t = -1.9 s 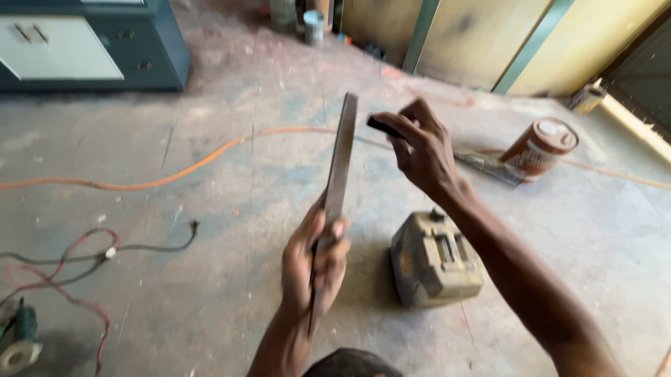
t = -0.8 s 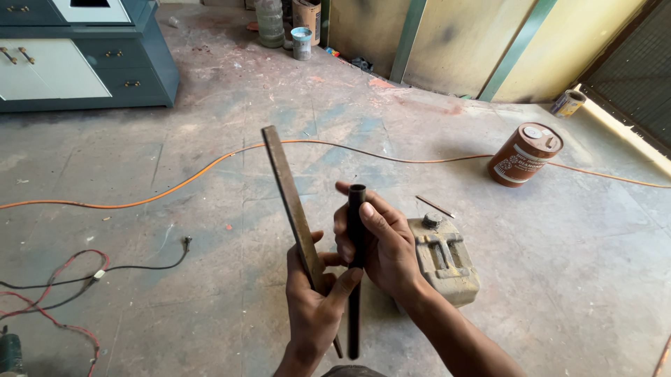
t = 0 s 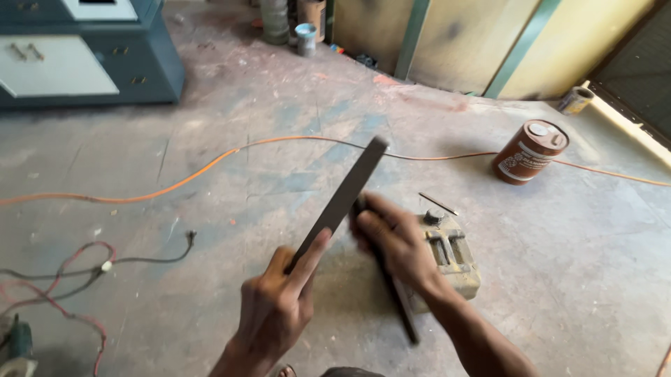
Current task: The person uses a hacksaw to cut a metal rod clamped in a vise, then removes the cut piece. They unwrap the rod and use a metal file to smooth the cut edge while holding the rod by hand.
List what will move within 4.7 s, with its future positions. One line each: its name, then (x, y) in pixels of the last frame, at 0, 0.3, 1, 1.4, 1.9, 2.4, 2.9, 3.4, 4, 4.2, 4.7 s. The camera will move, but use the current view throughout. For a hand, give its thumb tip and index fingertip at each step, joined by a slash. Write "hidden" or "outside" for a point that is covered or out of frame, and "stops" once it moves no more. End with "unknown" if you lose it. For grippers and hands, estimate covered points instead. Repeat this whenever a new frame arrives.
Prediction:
flat metal file: (329, 220) (342, 205) (266, 196) (319, 224) (331, 236) (367, 238) (366, 258) (398, 285) (402, 310) stops
dark metal pipe: (387, 270) (394, 272) (399, 251) (411, 272) (415, 275) (367, 301) (349, 288) (311, 294) (292, 301) (273, 261) (253, 244)
left hand: (305, 278)/(319, 243) (316, 260)/(332, 223) (285, 240)/(266, 204) (313, 276)/(304, 236) (332, 280)/(326, 249) (372, 277)/(371, 271) (326, 256)/(341, 258) (335, 276)/(340, 252) (347, 287)/(349, 257) (342, 267)/(346, 245) (342, 249)/(342, 227)
right hand: (364, 213)/(347, 202) (370, 215)/(360, 213) (384, 223)/(379, 247) (377, 244)/(363, 223) (392, 216)/(374, 217) (368, 234)/(360, 220) (382, 224)/(391, 200) (390, 282)/(380, 238) (393, 304)/(377, 252) (393, 302)/(376, 250) (390, 306)/(371, 248)

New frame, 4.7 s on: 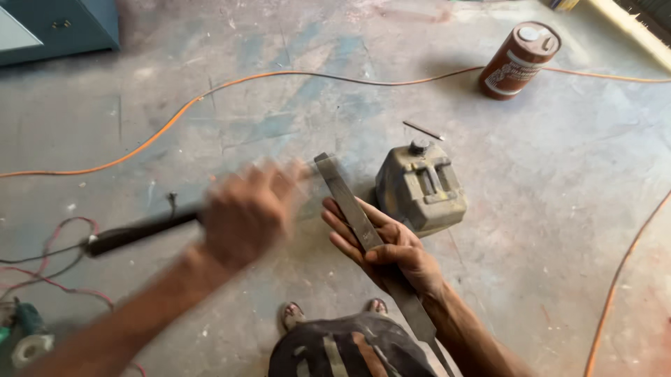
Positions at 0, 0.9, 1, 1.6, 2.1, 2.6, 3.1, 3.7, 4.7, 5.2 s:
flat metal file: (380, 258) (356, 277) (362, 276) (368, 271) (378, 258) (364, 198) (350, 178) (344, 177) (357, 198) (366, 191)
dark metal pipe: (204, 212) (229, 244) (226, 245) (239, 276) (255, 252) (240, 158) (230, 146) (206, 140) (208, 168) (230, 184)
left hand: (312, 202)/(309, 177) (289, 241)/(313, 218) (288, 244)/(330, 225) (334, 258)/(347, 238) (344, 235)/(348, 217) (334, 174)/(336, 158) (320, 145)/(319, 137) (316, 146)/(315, 131) (314, 170)/(326, 153) (314, 174)/(323, 157)
right hand: (370, 255)/(347, 194) (358, 251)/(353, 220) (361, 266)/(356, 221) (380, 244)/(360, 214) (394, 232)/(367, 196) (377, 170)/(352, 145) (359, 143)/(334, 119) (354, 148)/(332, 120) (335, 177)/(341, 136) (344, 178)/(365, 125)

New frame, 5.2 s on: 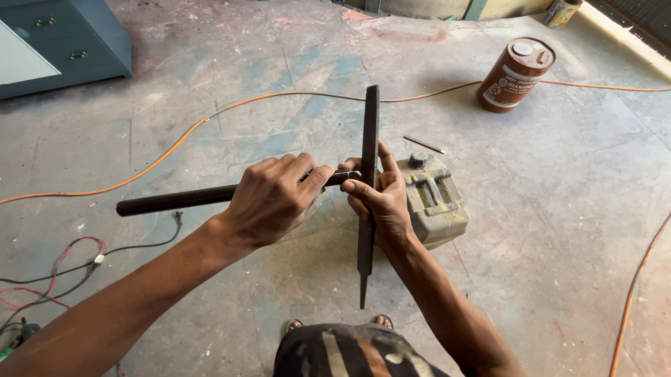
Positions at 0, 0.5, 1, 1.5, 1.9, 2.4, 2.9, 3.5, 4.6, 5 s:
flat metal file: (368, 197) (369, 194) (374, 243) (383, 257) (380, 255) (376, 265) (372, 286) (368, 267) stops
dark metal pipe: (241, 192) (230, 181) (272, 216) (289, 217) (288, 239) (266, 224) (261, 245) (264, 216) (315, 242) (316, 256)
left hand: (318, 182)/(327, 166) (316, 186)/(331, 171) (334, 223)/(351, 201) (339, 220)/(368, 207) (352, 215)/(374, 206) (347, 234)/(356, 221) (340, 251)/(345, 237) (335, 238)/(335, 233) (341, 246)/(359, 243) (345, 238)/(346, 235)
right hand: (346, 184)/(366, 136) (345, 193)/(369, 138) (370, 217)/(365, 188) (394, 209)/(369, 192) (387, 211)/(360, 191) (382, 218)/(357, 202) (373, 236)/(347, 222) (370, 218)/(345, 206) (370, 219)/(348, 206) (372, 222)/(352, 208)

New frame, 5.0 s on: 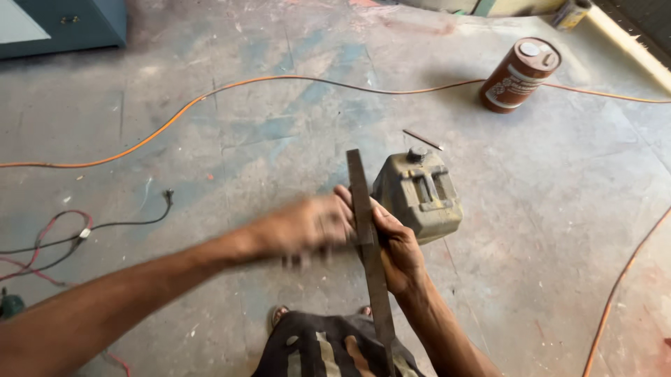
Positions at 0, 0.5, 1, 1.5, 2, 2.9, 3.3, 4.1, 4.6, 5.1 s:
flat metal file: (372, 262) (359, 257) (344, 258) (333, 261) (322, 254) (309, 223) (307, 224) (301, 223) stops
dark metal pipe: (299, 249) (230, 230) (227, 247) (224, 258) (263, 253) (221, 230) (257, 220) (208, 216) (207, 213) (248, 225)
left hand: (341, 226)/(342, 223) (305, 226)/(322, 211) (300, 245)/(307, 223) (292, 255)/(295, 232) (285, 256)/(290, 243) (275, 223)/(278, 198) (275, 224)/(279, 209) (253, 212)/(268, 198) (253, 213)/(269, 202) (268, 228)/(273, 200)
right hand: (379, 207)/(353, 187) (346, 234)/(342, 212) (334, 237)/(334, 222) (322, 245)/(322, 228) (305, 247)/(307, 231) (299, 205)/(297, 205) (301, 207)/(295, 206) (290, 213)/(291, 198) (286, 217)/(293, 202) (290, 209)/(292, 198)

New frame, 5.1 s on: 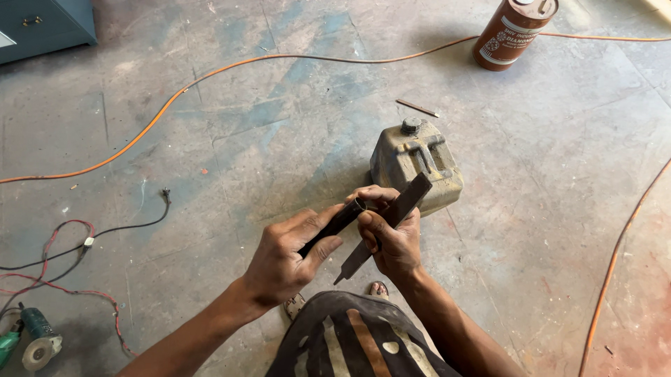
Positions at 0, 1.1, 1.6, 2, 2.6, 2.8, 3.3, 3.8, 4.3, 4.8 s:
flat metal file: (384, 227) (371, 250) (366, 271) (362, 269) (355, 282) (357, 274) (349, 280) (339, 275) (337, 277) (345, 284)
dark metal pipe: (312, 243) (246, 216) (269, 185) (257, 198) (271, 178) (330, 310) (333, 322) (345, 315) (363, 334) (350, 311)
left hand: (341, 244)/(343, 205) (320, 208)/(325, 189) (283, 237)/(227, 228) (327, 190)/(317, 217) (333, 182)/(325, 198) (337, 203)/(328, 213) (322, 200)/(307, 198) (315, 204)/(290, 192) (322, 208)/(292, 191) (325, 206)/(298, 187)
right hand: (366, 215)/(364, 199) (370, 177)/(343, 182) (361, 202)/(352, 198) (360, 202)/(329, 207) (353, 212)/(327, 190) (353, 219)/(325, 187) (343, 209)/(313, 192) (336, 213)/(306, 200) stops

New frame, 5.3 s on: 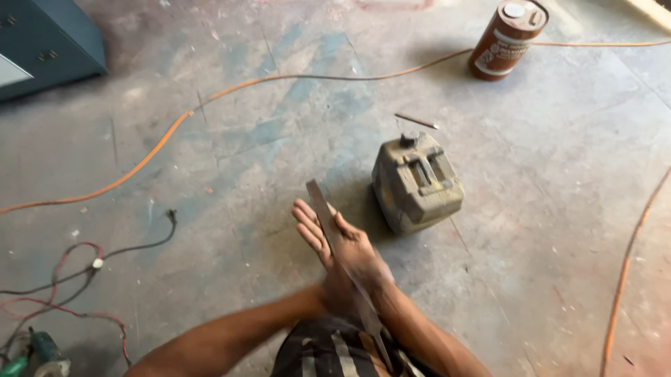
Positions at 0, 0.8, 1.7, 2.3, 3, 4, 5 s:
flat metal file: (353, 278) (348, 276) (362, 282) (361, 284) (358, 284) (350, 274) (367, 258)
dark metal pipe: (351, 309) (223, 225) (226, 234) (209, 233) (284, 256) (192, 210) (272, 215)
left hand: (330, 209)/(321, 211) (237, 202)/(248, 232) (255, 219)/(271, 234) (293, 224)/(293, 234) (338, 212)/(333, 217) (240, 224)/(245, 232) (249, 190)/(261, 200)
right hand: (342, 215)/(318, 200) (323, 237)/(305, 203) (342, 234)/(326, 206) (349, 220)/(324, 210) (363, 215)/(324, 207) (322, 255)/(322, 188) (345, 226)/(340, 202)

